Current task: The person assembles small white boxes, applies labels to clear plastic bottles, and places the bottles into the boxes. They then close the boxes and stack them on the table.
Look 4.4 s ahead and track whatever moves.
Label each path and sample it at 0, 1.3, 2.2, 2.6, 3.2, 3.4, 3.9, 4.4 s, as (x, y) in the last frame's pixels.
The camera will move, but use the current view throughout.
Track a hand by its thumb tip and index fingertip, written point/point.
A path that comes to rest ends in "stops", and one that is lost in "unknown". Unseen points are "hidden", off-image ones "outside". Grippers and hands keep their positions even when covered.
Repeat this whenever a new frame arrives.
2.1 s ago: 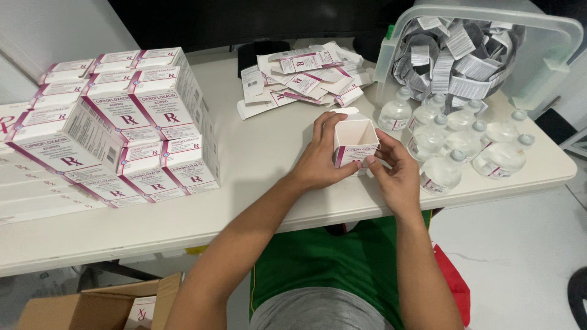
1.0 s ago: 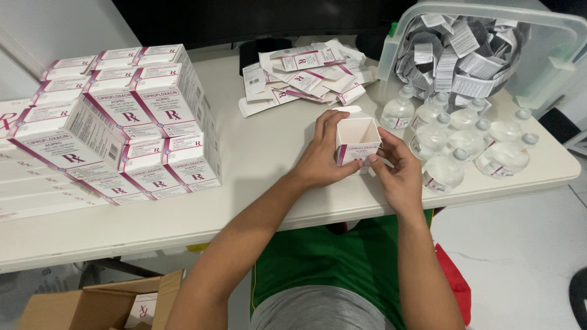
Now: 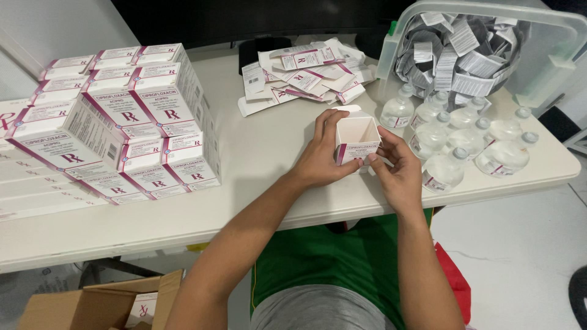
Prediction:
white and magenta Rx medicine box: (357, 142) (353, 153) (352, 159) (350, 159) (354, 160) (355, 158) (353, 161) (353, 166)
clear plastic bottle: (397, 110) (389, 107) (360, 126) (358, 131) (356, 146) (355, 145) (355, 143) hidden
folded printed paper leaflet: hidden hidden hidden hidden hidden hidden (352, 124) (351, 140)
left hand: (359, 164)/(344, 112) (353, 162)/(349, 127) (355, 166)/(352, 121) (354, 167)/(350, 121) (358, 165)/(354, 127) (357, 155)/(351, 126) (356, 158)/(345, 121) (355, 157)/(337, 136)
right hand: (369, 155)/(378, 129) (395, 106)/(396, 79) (370, 104)/(371, 83) (367, 116)/(376, 91) (360, 125)/(365, 108) (374, 111)/(375, 102) (371, 120)/(362, 110) (369, 137)/(369, 128)

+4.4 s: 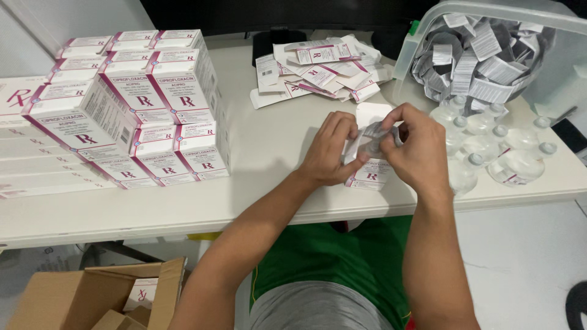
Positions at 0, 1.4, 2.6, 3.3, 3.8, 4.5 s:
folded printed paper leaflet: (369, 138) (372, 133) (378, 139) (384, 145) (383, 142) (388, 145)
left hand: (371, 156)/(354, 133) (367, 145)/(364, 117) (367, 144)/(371, 122) (370, 148)/(382, 128) (371, 151)/(369, 129) (374, 154)/(375, 148)
right hand: (387, 137)/(388, 127) (387, 141)/(388, 137) (392, 138)/(399, 132) (404, 141)/(400, 140) (395, 150)/(402, 138) (402, 150)/(402, 139)

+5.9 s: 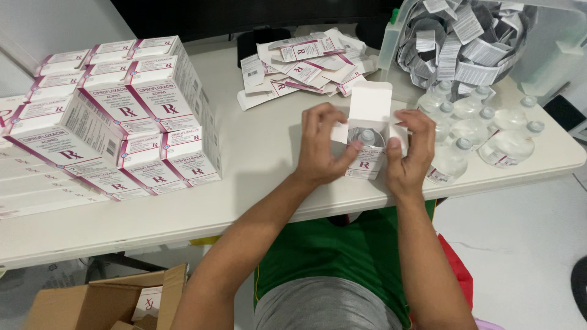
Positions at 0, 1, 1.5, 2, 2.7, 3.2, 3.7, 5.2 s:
white and magenta Rx medicine box: (366, 152) (358, 149) (355, 151) (357, 151) (363, 149) (364, 149) (364, 149) (351, 135)
left hand: (356, 141)/(344, 121) (349, 138)/(346, 131) (344, 135)/(338, 126) (349, 136)/(336, 124) (360, 147)/(359, 124) (358, 144)/(364, 127) (356, 145)/(360, 127) (348, 157)/(346, 139)
right hand: (397, 136)/(401, 116) (363, 146)/(367, 128) (363, 147)/(371, 128) (364, 147)/(370, 119) (381, 142)/(370, 125) (383, 140)/(372, 126) (371, 151)/(375, 127) (356, 151)/(359, 126)

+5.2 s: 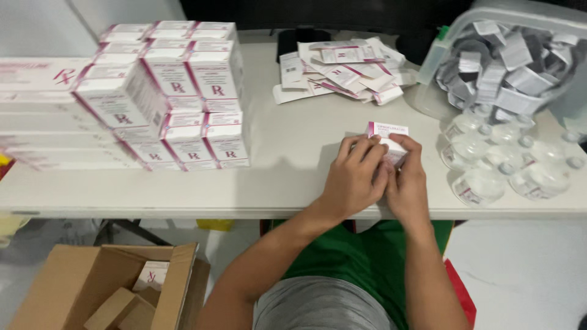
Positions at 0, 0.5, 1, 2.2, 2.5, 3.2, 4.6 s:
white and magenta Rx medicine box: (387, 144) (215, 132) (163, 99) stops
white and magenta Rx carton: hidden hidden hidden (292, 55) (295, 59) (339, 85) (362, 87)
left hand: (383, 165)/(384, 147) (212, 156)/(195, 147) (216, 142)/(213, 135) (295, 65)/(305, 70) (292, 65)/(284, 65) (323, 74)/(319, 55) (314, 80)/(326, 93)
right hand: (389, 161)/(396, 136) (212, 149)/(207, 125) (259, 118)/(258, 90) (304, 113)/(309, 77) (301, 120)/(299, 106) (344, 86)/(361, 67) (383, 87)/(397, 72)

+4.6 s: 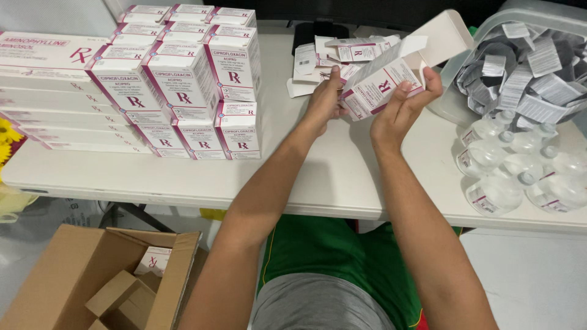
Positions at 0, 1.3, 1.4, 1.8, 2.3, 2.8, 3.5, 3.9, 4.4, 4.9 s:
white and magenta Rx carton: (385, 82) (375, 76) (374, 76) (372, 77) (369, 77) (364, 78) (352, 86) (350, 100) (356, 111) (358, 111)
left hand: (334, 72)/(344, 87) (335, 76)/(351, 75) (336, 75)/(350, 74) (333, 75)/(343, 78) (333, 73)/(342, 80) (330, 72)/(342, 71) (322, 63)/(352, 70) (335, 73)/(343, 81) (358, 93)/(359, 76) (372, 97)/(371, 80)
right hand: (410, 83)/(425, 69) (401, 85)/(416, 67) (400, 85)/(416, 67) (397, 86)/(413, 67) (392, 84)/(414, 66) (385, 86)/(404, 68) (371, 91)/(379, 73) (360, 94)/(369, 79) (380, 84)/(378, 89) (388, 82)/(373, 81)

